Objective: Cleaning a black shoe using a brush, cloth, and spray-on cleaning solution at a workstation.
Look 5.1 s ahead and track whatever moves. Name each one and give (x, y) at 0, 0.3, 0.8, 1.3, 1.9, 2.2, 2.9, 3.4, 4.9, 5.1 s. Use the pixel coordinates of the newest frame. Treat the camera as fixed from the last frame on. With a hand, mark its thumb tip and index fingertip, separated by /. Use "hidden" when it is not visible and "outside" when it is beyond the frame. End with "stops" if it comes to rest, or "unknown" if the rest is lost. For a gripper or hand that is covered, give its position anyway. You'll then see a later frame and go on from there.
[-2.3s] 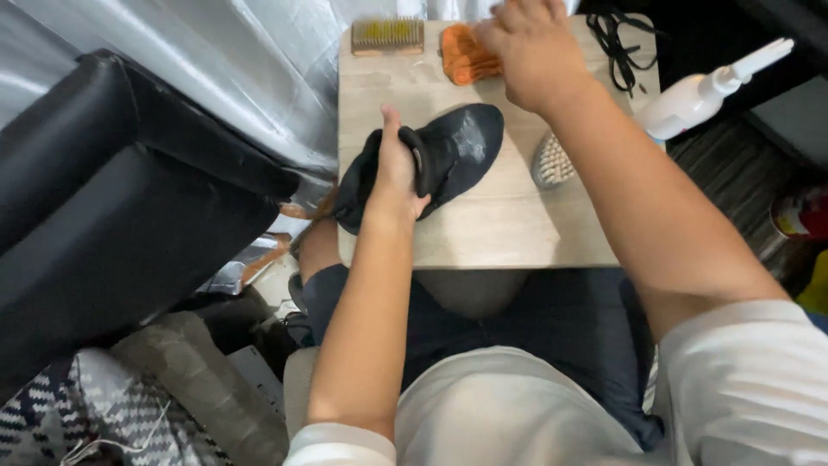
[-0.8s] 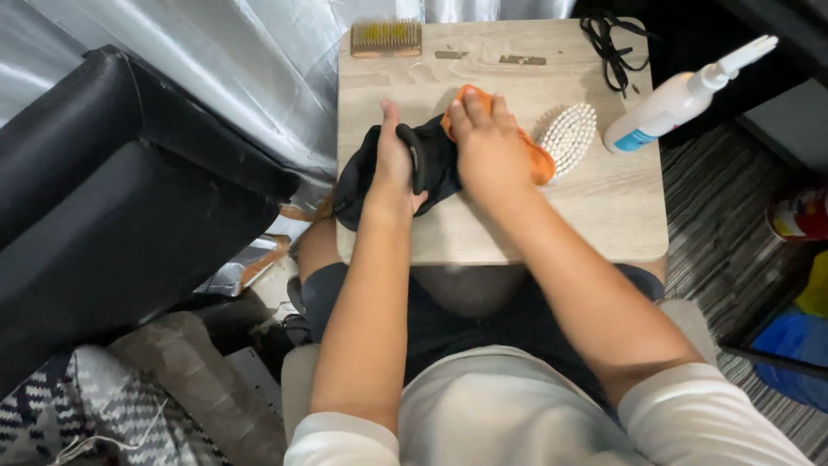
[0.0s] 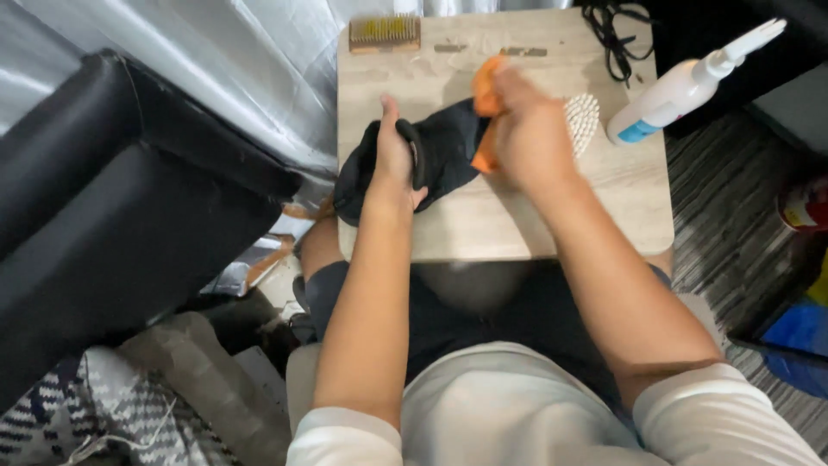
orange cloth: (489, 114) (487, 149) (482, 117) (465, 190) (478, 114) (475, 157) (476, 116) (448, 116) (464, 179) (483, 158)
left hand: (384, 96)/(449, 124) (386, 88)/(406, 127) (383, 91)/(404, 129) (384, 90)/(404, 131) (379, 94)/(400, 131) (381, 92)/(406, 130) (383, 77)/(455, 111) (380, 97)/(455, 120) (376, 84)/(404, 126) (378, 84)/(400, 125)
right hand: (504, 65)/(489, 109) (477, 177)/(469, 146) (495, 128)/(471, 109) (468, 205)/(459, 182) (461, 131)/(444, 117) (482, 168)/(460, 161) (477, 140)/(458, 126) (462, 112)/(445, 106) (472, 189)/(457, 176) (495, 146)/(478, 122)

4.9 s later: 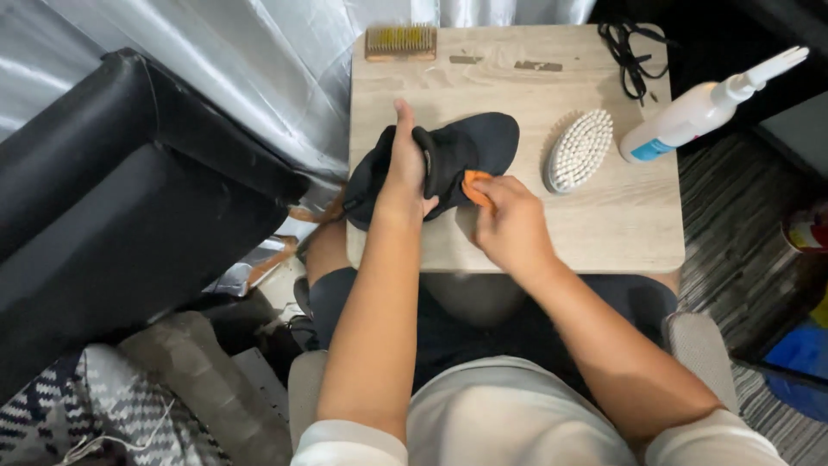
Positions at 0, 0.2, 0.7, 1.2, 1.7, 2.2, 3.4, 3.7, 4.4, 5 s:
orange cloth: (476, 189) (497, 169) (481, 180) (510, 128) (483, 165) (513, 136) (514, 165) (499, 245) (487, 166) (504, 169)
left hand: (396, 92)/(418, 134) (397, 92)/(415, 133) (398, 96)/(427, 133) (407, 96)/(453, 128) (405, 84)/(441, 150) (400, 94)/(447, 146) (413, 83)/(441, 123) (411, 88)/(432, 125) (402, 92)/(415, 132) (407, 90)/(426, 133)
right hand: (484, 199)/(469, 185) (509, 157)/(494, 133) (487, 186)/(473, 172) (474, 125)/(454, 123) (487, 187)/(468, 171) (473, 131)/(444, 128) (493, 197)/(478, 169) (512, 199)/(489, 181) (489, 199)/(470, 167) (486, 196)/(466, 166)

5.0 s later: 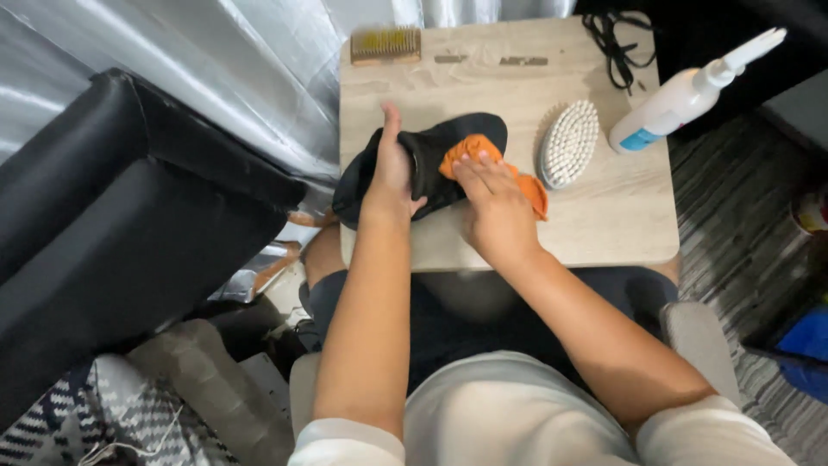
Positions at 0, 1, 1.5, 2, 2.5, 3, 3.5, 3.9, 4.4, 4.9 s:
black shoe: (430, 166) (434, 161) (452, 150) (478, 151) (454, 175) (455, 219) (465, 168) (413, 185) (385, 194) (412, 196)
orange cloth: (492, 166) (464, 209) (527, 93) (640, 124) (516, 272) (526, 160) (528, 241) (501, 226) (529, 95) (489, 50)
left hand: (385, 93)/(413, 133) (387, 90)/(415, 132) (363, 122)/(471, 108) (364, 156)/(476, 108) (376, 205)/(463, 154) (421, 249)/(509, 166) (345, 195)/(439, 132) (311, 186)/(397, 133) (297, 201)/(368, 159) (317, 191)/(377, 157)
right hand: (475, 193)/(454, 164) (480, 226)/(442, 203) (543, 159)/(515, 114) (699, 118)/(740, 52) (546, 234)/(519, 206) (537, 197)/(498, 183) (520, 196)/(523, 172) (507, 187)/(517, 148) (572, 96)/(547, 89) (506, 70)/(497, 53)

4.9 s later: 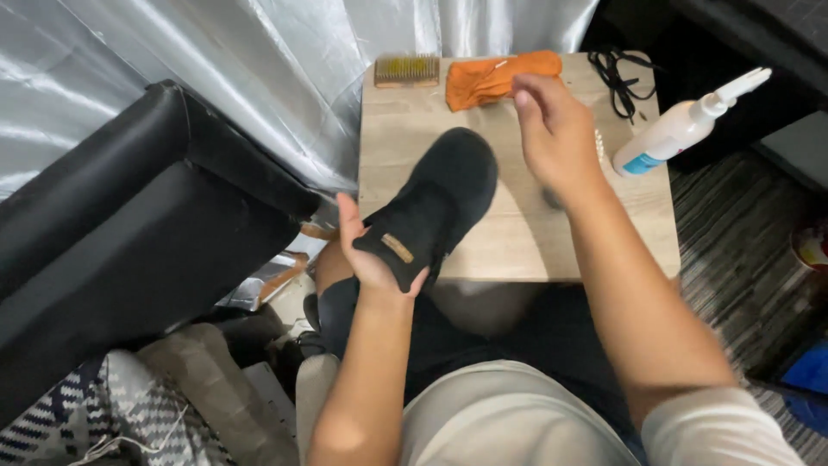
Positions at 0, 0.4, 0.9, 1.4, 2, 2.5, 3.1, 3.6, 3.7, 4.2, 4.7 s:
black shoe: (431, 207) (455, 220) (450, 204) (450, 188) stops
white spray bottle: (674, 132) (674, 132) (674, 132) (674, 132) (678, 180) (631, 230) (633, 230) (633, 231) (634, 229) (631, 224) (655, 201)
left hand: (343, 198)/(401, 170) (392, 171)/(485, 175) (422, 196)/(437, 189) (402, 178)/(419, 166) (417, 169)/(439, 161) (425, 158)/(442, 155) stops
right hand: (523, 96)/(515, 81) (494, 157)/(499, 127) (498, 142)/(501, 128) (718, 131)/outside (694, 137)/(706, 103) (599, 181)/(595, 182) (604, 182)/(595, 182) (601, 178)/(593, 176) (599, 178)/(593, 176) (610, 177)/(607, 166) (626, 193)/(693, 135)

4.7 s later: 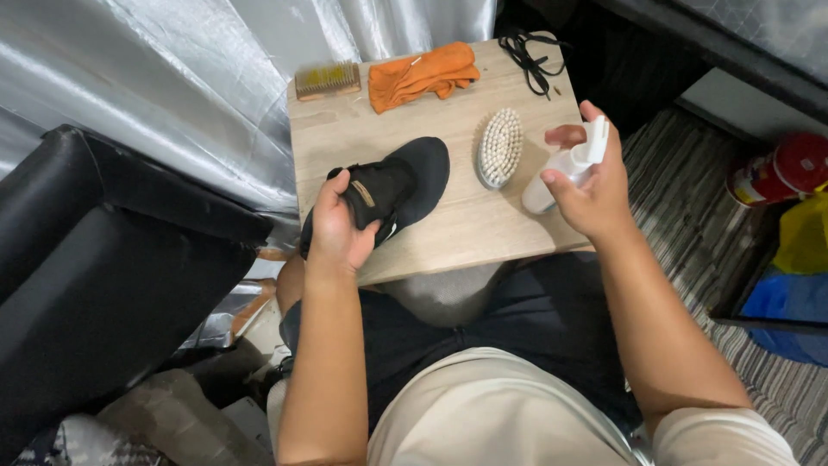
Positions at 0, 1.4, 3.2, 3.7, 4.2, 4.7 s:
white spray bottle: (564, 171) (565, 174) (551, 91) stops
left hand: (350, 162)/(368, 158) (350, 170)/(375, 163) (352, 160)/(367, 160) (341, 164)/(371, 170) stops
right hand: (542, 168)/(589, 104) (543, 202)/(573, 159) unknown

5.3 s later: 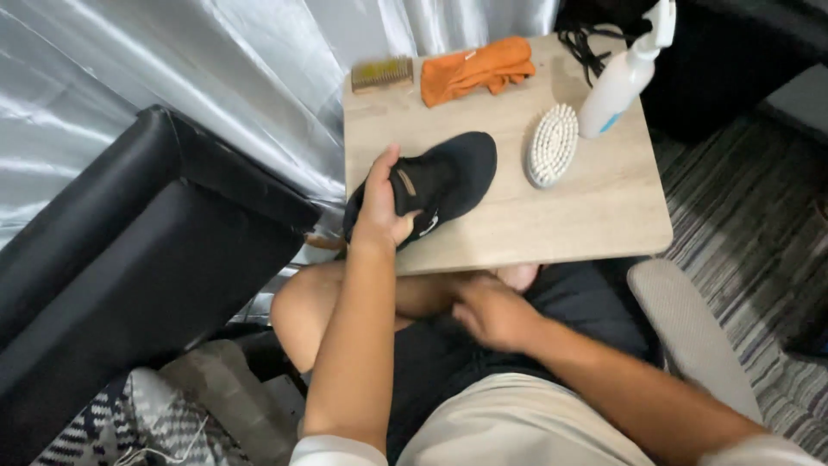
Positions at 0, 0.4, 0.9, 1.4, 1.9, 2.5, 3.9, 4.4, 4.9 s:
black shoe: (428, 185) (427, 172) (432, 177) (431, 169) (423, 170) (413, 176) (422, 133) (422, 133) (432, 134)
white oval scrub brush: (552, 145) (552, 145) (552, 145) (554, 131) (494, 149) (456, 161) (455, 140) (444, 150) (450, 153)
left hand: (403, 139)/(424, 155) (399, 134)/(421, 153) (402, 135)/(423, 153) (405, 143)/(425, 158) (402, 132)/(422, 155) (388, 131)/(428, 141) (385, 110)/(439, 122) (379, 126)/(444, 109) (380, 135)/(447, 116)
right hand: (455, 307)/(464, 299) (469, 281)/(484, 280) (486, 304)/(509, 302) (516, 170)/(589, 126) (510, 189)/(523, 121) (461, 198)/(465, 136) (446, 154)/(451, 98) (439, 164)/(440, 110) (440, 165)/(444, 111)

